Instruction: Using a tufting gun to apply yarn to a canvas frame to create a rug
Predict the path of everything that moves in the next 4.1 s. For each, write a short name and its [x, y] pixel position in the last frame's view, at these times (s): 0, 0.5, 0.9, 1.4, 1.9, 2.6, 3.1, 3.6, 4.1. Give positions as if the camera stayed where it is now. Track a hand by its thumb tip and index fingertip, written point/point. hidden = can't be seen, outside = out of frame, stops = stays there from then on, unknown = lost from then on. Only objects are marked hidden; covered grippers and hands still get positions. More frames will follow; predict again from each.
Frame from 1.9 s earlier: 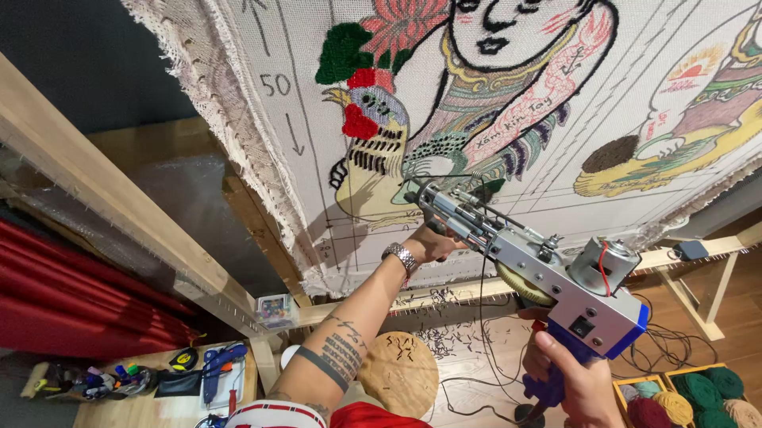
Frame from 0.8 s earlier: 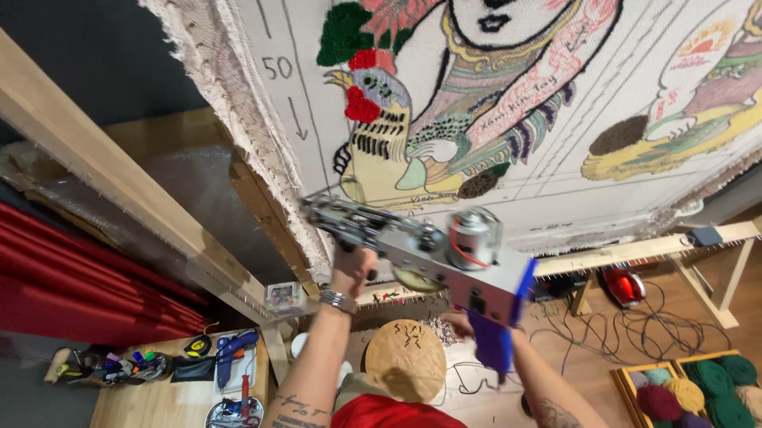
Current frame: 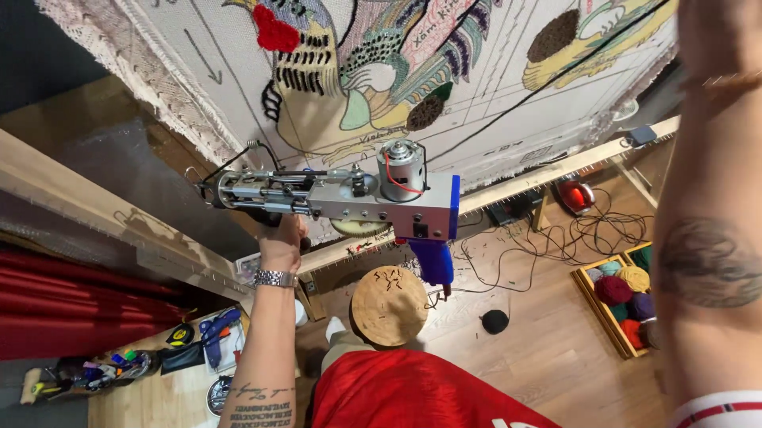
silver and blue tufting gun: [363, 200] [342, 208] [326, 227] [331, 227] [335, 227] [335, 230] [337, 230] [338, 231] [346, 235]
strand of black yarn: [548, 86] [406, 176] [299, 266] stops
left hand: [290, 242]/[287, 234] [268, 226]/[268, 234] [248, 228]/[237, 226] [252, 218]/[252, 225] [256, 217]/[256, 224] [252, 214]/[257, 213] [255, 214]/[258, 215] [257, 218]/[260, 218] [265, 222]/[266, 222]
right hand: outside [442, 161]/[435, 154] [322, 98]/[326, 86] [320, 86]/[320, 84] [313, 86]/[318, 81] [310, 78]/[312, 77] [308, 78]/[314, 75] [313, 68]/[313, 68] [311, 69]/[312, 66]

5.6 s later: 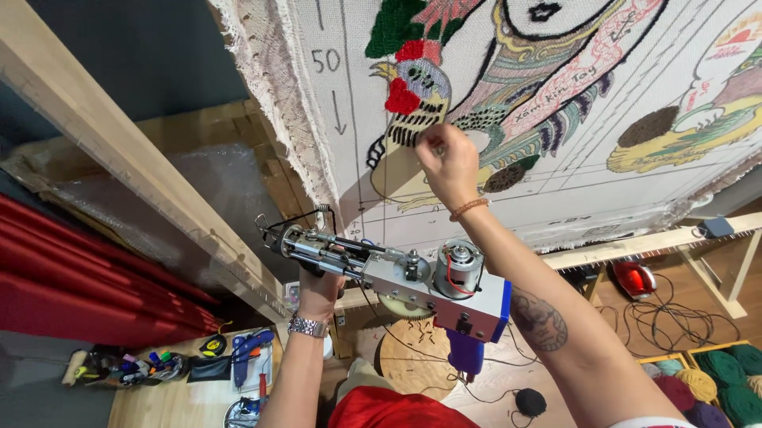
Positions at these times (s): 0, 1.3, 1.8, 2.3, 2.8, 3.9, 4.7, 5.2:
silver and blue tufting gun: [419, 283] [432, 278] [448, 269] [527, 252] [567, 260] [544, 239] stops
left hand: [339, 259]/[333, 257] [352, 256]/[344, 252] [362, 252]/[352, 247] [424, 224]/[422, 236] [478, 230]/[459, 237] [470, 206]/[465, 205] stops
right hand: [423, 140]/[423, 137] [437, 148]/[441, 150] [440, 234]/[435, 246] [565, 321]/[534, 289] [561, 309]/[565, 302] [536, 281]/[550, 282] [543, 286]/[555, 280] [540, 281]/[557, 285]

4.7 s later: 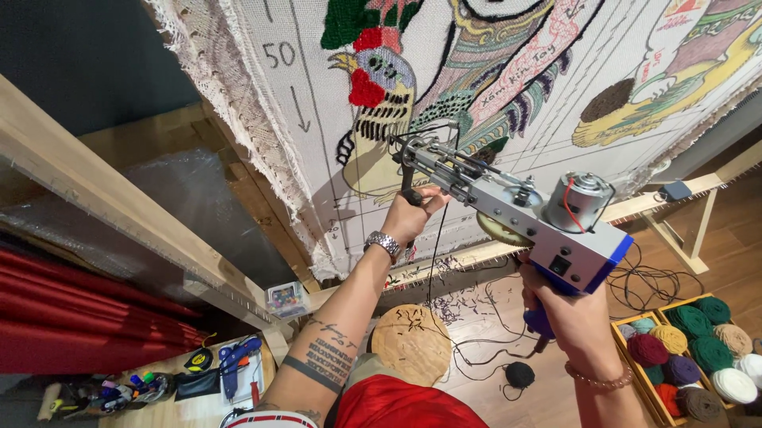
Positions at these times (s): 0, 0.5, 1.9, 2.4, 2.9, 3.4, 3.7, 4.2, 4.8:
silver and blue tufting gun: [526, 221] [525, 219] [470, 198] [480, 195] [486, 187] [502, 189] [545, 213] [559, 219] [585, 218]
left hand: [448, 197]/[443, 196] [447, 196]/[443, 196] [417, 173]/[408, 179] [421, 168]/[409, 165] [427, 161]/[414, 163] [435, 170]/[424, 156] [472, 193]/[450, 200] [483, 202]/[466, 208] [403, 142]/[390, 141]
right hand: [524, 269]/[535, 262] [521, 264]/[537, 267] [469, 239]/[484, 217] [468, 239]/[480, 247] [469, 232]/[479, 239] [493, 233]/[505, 244] [545, 260]/[554, 267] [566, 276]/[571, 271] [584, 269]/[586, 265]

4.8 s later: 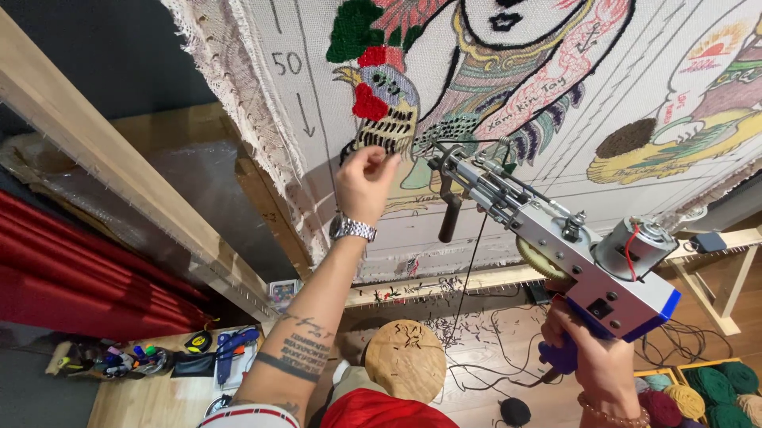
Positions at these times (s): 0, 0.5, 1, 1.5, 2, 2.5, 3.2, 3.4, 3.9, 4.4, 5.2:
silver and blue tufting gun: [564, 256] [561, 256] [555, 256] [550, 255] [547, 257] [550, 259] [546, 255] [537, 255] [522, 247] [508, 239] [475, 222]
left hand: [396, 158]/[385, 156] [393, 142]/[389, 140] [395, 173]/[391, 172] [397, 145]/[392, 144] [393, 146]/[390, 145] [396, 171]/[392, 169] [412, 193]/[407, 189] [435, 222]/[425, 203] [453, 218]/[435, 217] [449, 209]/[434, 208] [423, 198]/[420, 203]
right hand: [556, 308]/[560, 304] [556, 311]/[555, 302] [551, 310]/[544, 295] [552, 317]/[548, 294] [545, 318]/[541, 297] [547, 318]/[541, 298] [544, 315]/[541, 298] [536, 313]/[534, 297] [514, 304]/[517, 289] [501, 291]/[503, 278] [457, 264]/[464, 263]

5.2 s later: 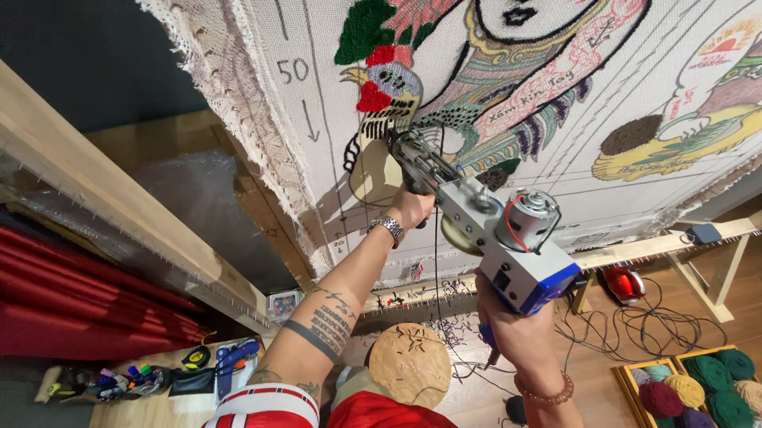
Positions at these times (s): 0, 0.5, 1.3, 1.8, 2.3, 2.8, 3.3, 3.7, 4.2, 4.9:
silver and blue tufting gun: [486, 228] [509, 232] [581, 269] [598, 273] [600, 272] [608, 274] [597, 274] [594, 273] stops
left hand: [427, 202]/[424, 207] [412, 195]/[420, 195] [494, 236]/[485, 233] [404, 162]/[406, 164] [421, 182]/[411, 185] [410, 144]/[405, 141] [415, 159]/[400, 155] [421, 181]/[419, 181] [412, 173]/[404, 170] [411, 179]/[406, 179]
right hand: [477, 279]/[484, 278] [495, 288]/[493, 279] [574, 332]/[563, 313] [592, 336]/[591, 320] [596, 336]/[597, 329] [603, 340]/[599, 328] [591, 337]/[586, 325] [591, 336]/[581, 320] [585, 336]/[575, 317] [589, 339]/[590, 332]

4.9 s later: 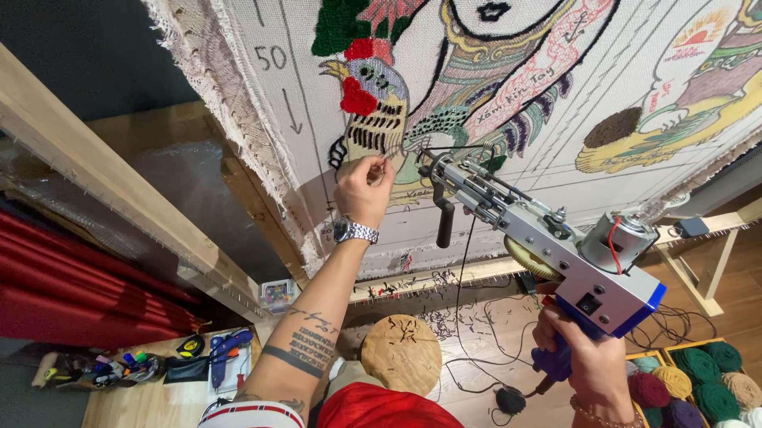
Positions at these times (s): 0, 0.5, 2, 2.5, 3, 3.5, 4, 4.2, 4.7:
silver and blue tufting gun: [551, 247] [551, 248] [549, 247] [549, 248] [535, 250] [523, 249] [514, 240] [512, 238] [480, 223]
left hand: [388, 162]/[383, 162] [385, 153]/[383, 154] [393, 168]/[381, 166] [386, 180]/[384, 177] [445, 230]/[432, 203] [455, 224]/[452, 233] [454, 225]/[446, 221] [453, 223]/[443, 218] [440, 204]/[435, 206]
right hand: [549, 311]/[551, 304] [550, 311]/[543, 297] [547, 311]/[543, 293] [548, 312]/[540, 295] [534, 312]/[532, 300] [524, 305]/[524, 297] [513, 297]/[513, 288] [513, 294]/[511, 284] [475, 278]/[484, 261]

